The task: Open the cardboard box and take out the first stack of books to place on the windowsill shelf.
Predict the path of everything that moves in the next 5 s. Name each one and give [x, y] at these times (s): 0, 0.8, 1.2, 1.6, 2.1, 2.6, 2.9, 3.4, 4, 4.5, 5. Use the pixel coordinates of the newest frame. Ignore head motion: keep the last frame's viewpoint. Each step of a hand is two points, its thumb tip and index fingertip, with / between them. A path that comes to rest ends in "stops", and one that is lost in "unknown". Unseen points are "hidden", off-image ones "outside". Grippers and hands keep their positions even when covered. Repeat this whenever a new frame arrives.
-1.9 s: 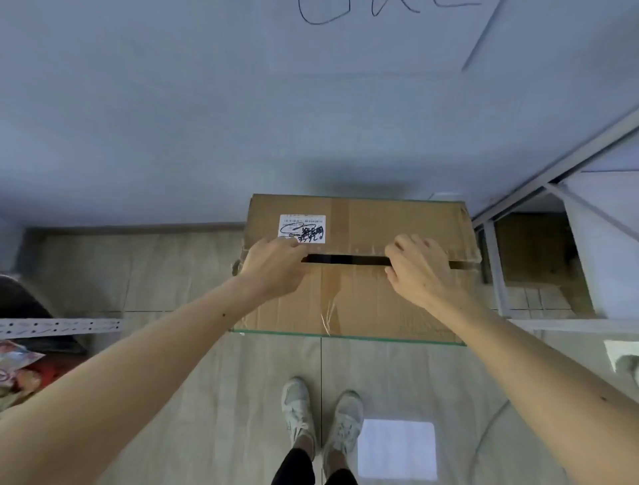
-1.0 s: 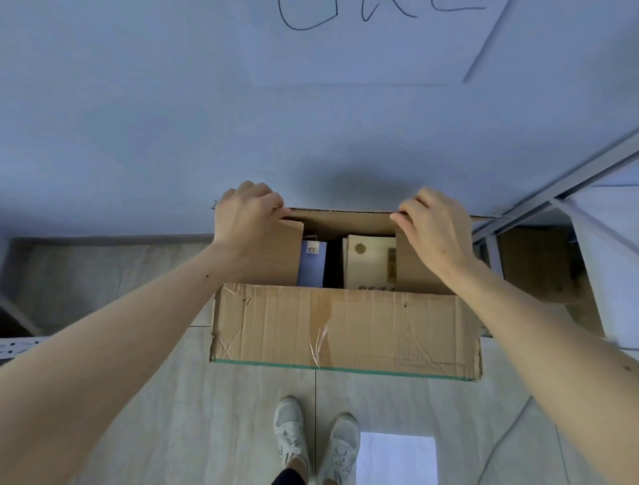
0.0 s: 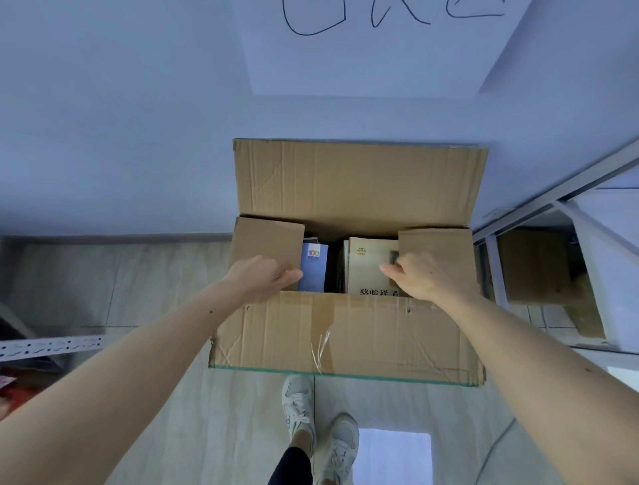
cardboard box: [349, 275] [345, 327] [343, 333] [343, 349] [344, 322] [350, 317] [344, 308] stops
book stack with blue and white cover: [313, 272] [313, 272] [313, 272] [313, 272] [313, 272] [313, 272] [313, 272] [294, 290] [300, 287] [287, 268] [66, 303]
left hand: [296, 270]/[278, 282] [304, 413]/[305, 354] [312, 424]/[297, 351] [293, 395]/[244, 327] [279, 381]/[238, 317] [276, 375]/[248, 309] [272, 328]/[244, 301] [285, 326]/[264, 325] [292, 323]/[278, 314] [268, 334]/[265, 306] outside
right hand: [384, 263]/[407, 283] [375, 384]/[386, 354] [369, 378]/[400, 352] [378, 375]/[445, 337] [395, 393]/[455, 333] [401, 386]/[453, 329] [375, 316]/[399, 294] [308, 256]/[318, 278] [314, 252]/[327, 268] [285, 214]/[318, 232] outside/[50, 244]

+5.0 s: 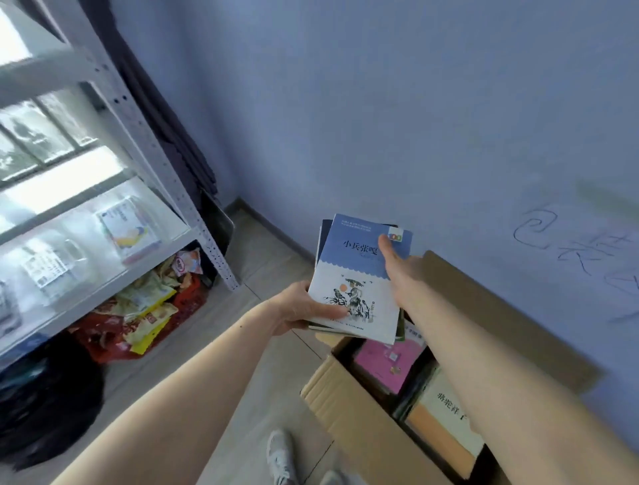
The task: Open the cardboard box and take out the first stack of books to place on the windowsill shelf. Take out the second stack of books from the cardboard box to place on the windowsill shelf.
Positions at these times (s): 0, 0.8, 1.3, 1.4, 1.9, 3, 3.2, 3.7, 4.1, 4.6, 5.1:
book stack with blue and white cover: [359, 278] outside hidden hidden hidden hidden hidden hidden hidden hidden hidden
left hand: [338, 318]/[328, 300] outside unknown
right hand: [374, 229]/[376, 257] outside unknown

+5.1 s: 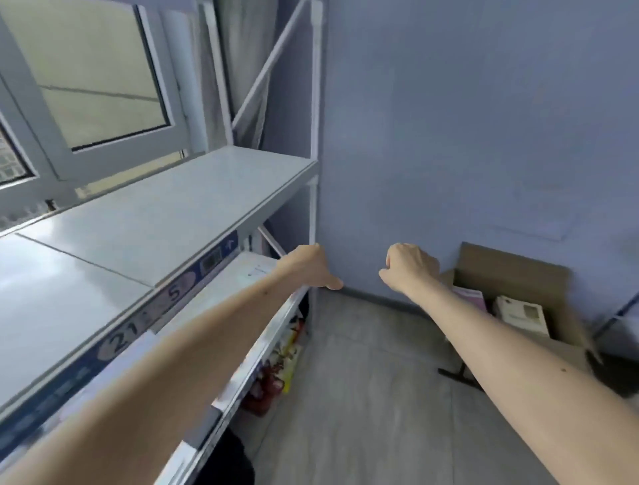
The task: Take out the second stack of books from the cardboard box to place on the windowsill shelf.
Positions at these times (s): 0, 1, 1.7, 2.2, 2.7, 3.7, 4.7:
book stack with pink cover: [469, 298] [469, 298] [469, 298] [470, 306] [469, 306] [494, 244] [326, 213]
left hand: [339, 283]/[318, 276] [495, 270]/[489, 260] [480, 291]/[472, 290] [467, 319]/[447, 312] [468, 320]/[447, 316] [494, 257]/[486, 260] [337, 247]/[315, 252]
right hand: [393, 271]/[396, 270] [540, 280]/[543, 279] [510, 295]/[513, 292] [478, 296]/[482, 303] [472, 287]/[475, 300] [489, 225]/[488, 239] [297, 168]/[303, 192]

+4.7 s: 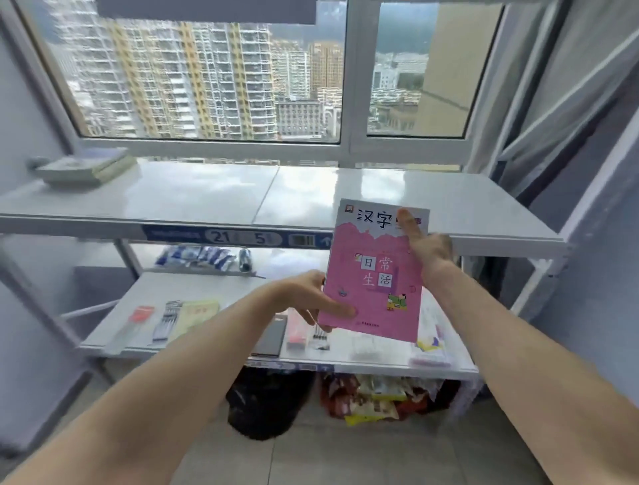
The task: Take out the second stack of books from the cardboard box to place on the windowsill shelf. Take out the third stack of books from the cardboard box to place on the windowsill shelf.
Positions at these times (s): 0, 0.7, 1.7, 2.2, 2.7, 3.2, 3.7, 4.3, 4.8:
book stack with pink cover: [375, 270] [177, 157] [112, 149] [128, 143] [144, 162] [139, 160] [131, 155] hidden hidden
left hand: [347, 309]/[347, 299] [174, 199]/[177, 185] [124, 194]/[132, 174] [130, 173]/[133, 169] [137, 170]/[132, 171] [133, 170]/[127, 165] [181, 162]/[180, 158] [317, 268]/[324, 263] outside
right hand: [388, 204]/[399, 237] [175, 104]/[199, 134] [119, 124]/[135, 129] [148, 119]/[167, 140] [164, 151]/[187, 161] [167, 147]/[188, 161] [232, 161]/[241, 161] [370, 295]/[374, 305] outside

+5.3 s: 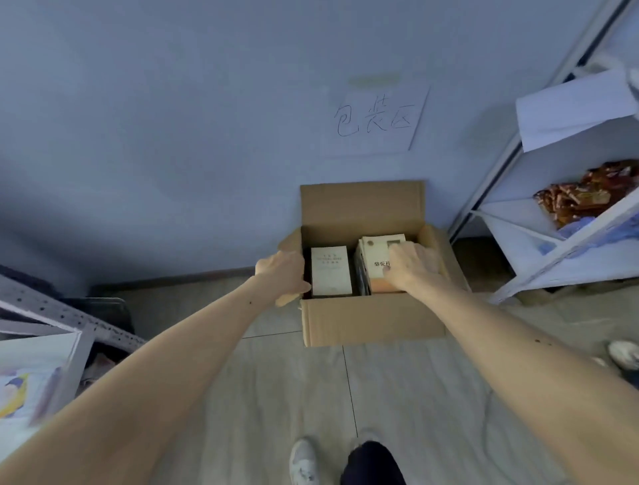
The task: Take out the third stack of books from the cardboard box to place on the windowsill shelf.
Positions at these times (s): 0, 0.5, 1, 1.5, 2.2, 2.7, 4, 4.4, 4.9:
book stack with plain cream cover: [330, 271] [330, 271] [332, 270] [333, 273] [337, 238] [256, 197] hidden hidden hidden
left hand: [305, 284]/[297, 277] [331, 265]/[324, 264] [326, 289]/[308, 276] [330, 288]/[317, 286] [339, 256]/[332, 248] [261, 239]/[245, 229] unknown
right hand: [387, 264]/[390, 261] [377, 240]/[381, 242] [343, 257]/[348, 255] [336, 253]/[346, 262] [332, 212]/[341, 230] [226, 160]/[237, 172] unknown

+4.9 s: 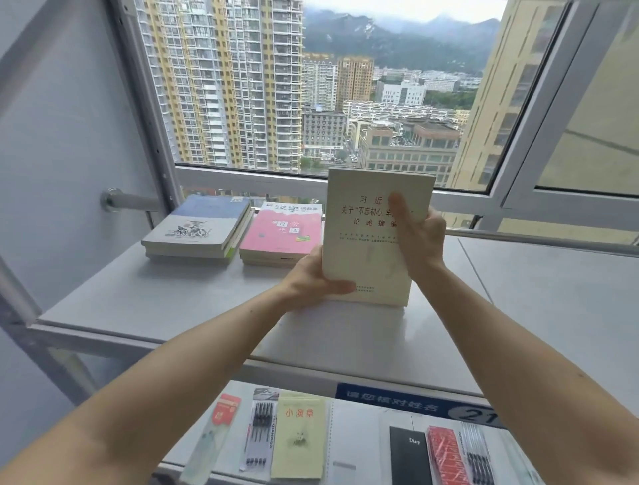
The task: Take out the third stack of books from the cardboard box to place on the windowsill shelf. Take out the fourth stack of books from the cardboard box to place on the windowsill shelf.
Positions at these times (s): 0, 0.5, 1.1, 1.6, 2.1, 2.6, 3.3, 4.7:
book stack with plain cream cover: [374, 238] [372, 236] [361, 241] [366, 240] [359, 239] hidden hidden hidden
left hand: [356, 289]/[346, 253] [364, 249]/[328, 232] [346, 256]/[336, 253] [354, 240]/[332, 241] [490, 293]/[467, 279] outside unknown
right hand: [390, 189]/[390, 210] [371, 208]/[392, 221] [363, 217]/[395, 226] [392, 216]/[405, 230] [541, 307]/[557, 301] outside unknown

